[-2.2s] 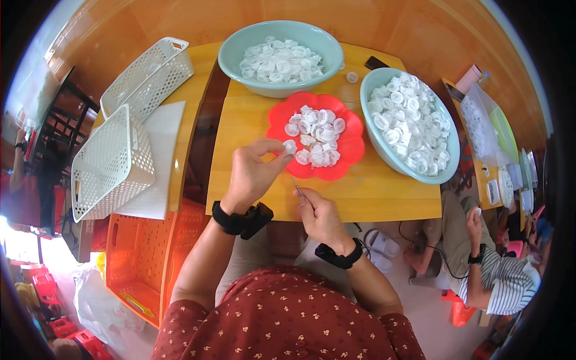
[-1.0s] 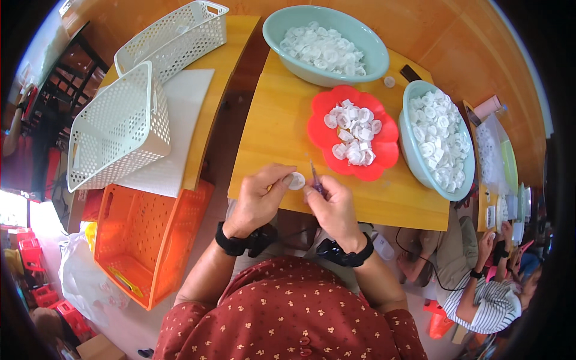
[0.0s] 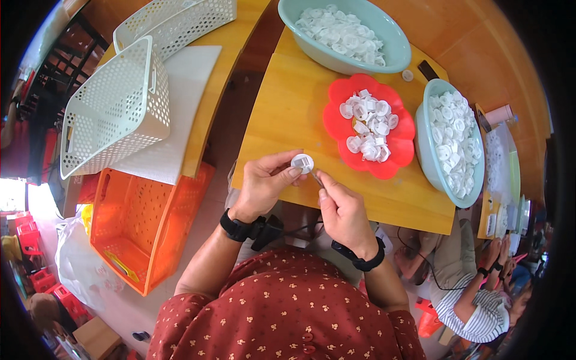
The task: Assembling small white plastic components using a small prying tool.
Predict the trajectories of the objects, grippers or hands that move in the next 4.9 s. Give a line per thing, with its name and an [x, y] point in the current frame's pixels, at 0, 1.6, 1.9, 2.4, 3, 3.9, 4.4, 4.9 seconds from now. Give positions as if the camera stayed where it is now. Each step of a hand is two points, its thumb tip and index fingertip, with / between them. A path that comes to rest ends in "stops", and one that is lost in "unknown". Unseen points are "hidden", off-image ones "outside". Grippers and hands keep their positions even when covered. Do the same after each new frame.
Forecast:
small metal prying tool: [319, 181] [316, 171] [315, 170] [313, 170] [314, 176] [309, 171] stops

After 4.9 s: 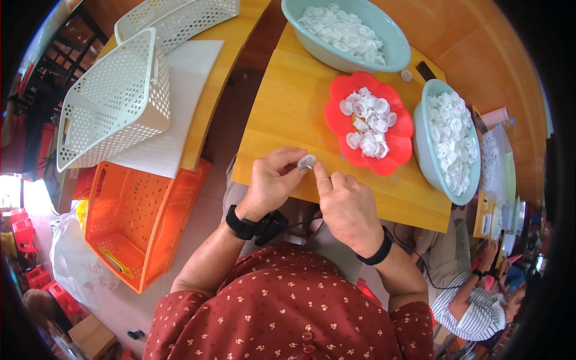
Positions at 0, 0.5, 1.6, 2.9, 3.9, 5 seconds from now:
small metal prying tool: [311, 167] [317, 165] [318, 169] [350, 174] [358, 170] [319, 166]
small round white plastic component: hidden hidden hidden hidden [342, 178] [303, 164]
left hand: [306, 170]/[307, 156] [304, 166]/[306, 150] [304, 168]/[307, 154] [357, 143]/[365, 134] [329, 179]/[337, 175] [293, 165]/[300, 153]
right hand: [331, 194]/[323, 164] [333, 191]/[327, 165] [326, 183]/[319, 167] [351, 185]/[345, 173] [356, 179]/[345, 182] [311, 177]/[307, 179]

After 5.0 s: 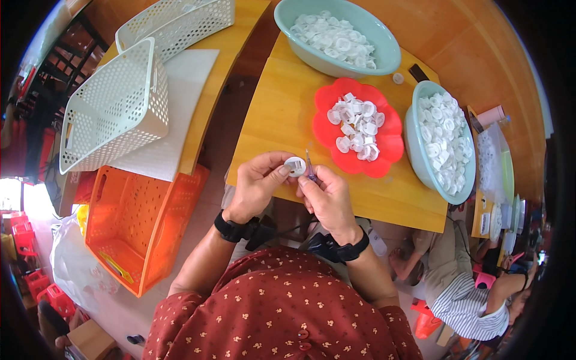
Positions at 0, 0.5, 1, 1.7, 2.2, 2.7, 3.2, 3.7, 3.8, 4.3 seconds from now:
small metal prying tool: [311, 168] [304, 178] [307, 176] [307, 173] [304, 172] [308, 175] [308, 175] [303, 173] [302, 172] [309, 168]
left hand: [286, 168]/[293, 156] [288, 165]/[294, 156] [289, 166]/[295, 156] [291, 167]/[296, 157] [291, 169]/[297, 162] [291, 165]/[293, 149] [297, 172]/[299, 155] stops
right hand: [303, 180]/[300, 182] [311, 192]/[304, 170] [311, 186]/[302, 169] [317, 190]/[311, 171] [316, 189]/[307, 173] [312, 186]/[306, 172] [311, 189]/[306, 169] [303, 195]/[307, 168] [305, 196]/[308, 169] [317, 192]/[315, 167]

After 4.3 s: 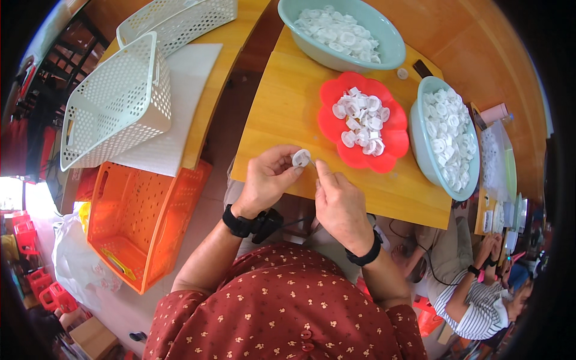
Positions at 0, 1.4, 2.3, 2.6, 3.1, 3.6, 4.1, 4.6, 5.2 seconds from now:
small metal prying tool: [313, 163] [309, 167] [310, 167] [308, 166] [307, 163] [307, 163] [311, 172] [309, 167] [331, 176]
small round white plastic component: [301, 158] [303, 163] [301, 161] [300, 161] [296, 156] [298, 158] [299, 159] [299, 161] [387, 15]
right hand: [322, 187]/[319, 161] [331, 189]/[322, 164] [327, 193]/[322, 168] [324, 191]/[320, 167] [323, 189]/[320, 164] [321, 187]/[318, 165] [318, 188]/[314, 172] [315, 185]/[311, 170] [334, 187]/[330, 171]

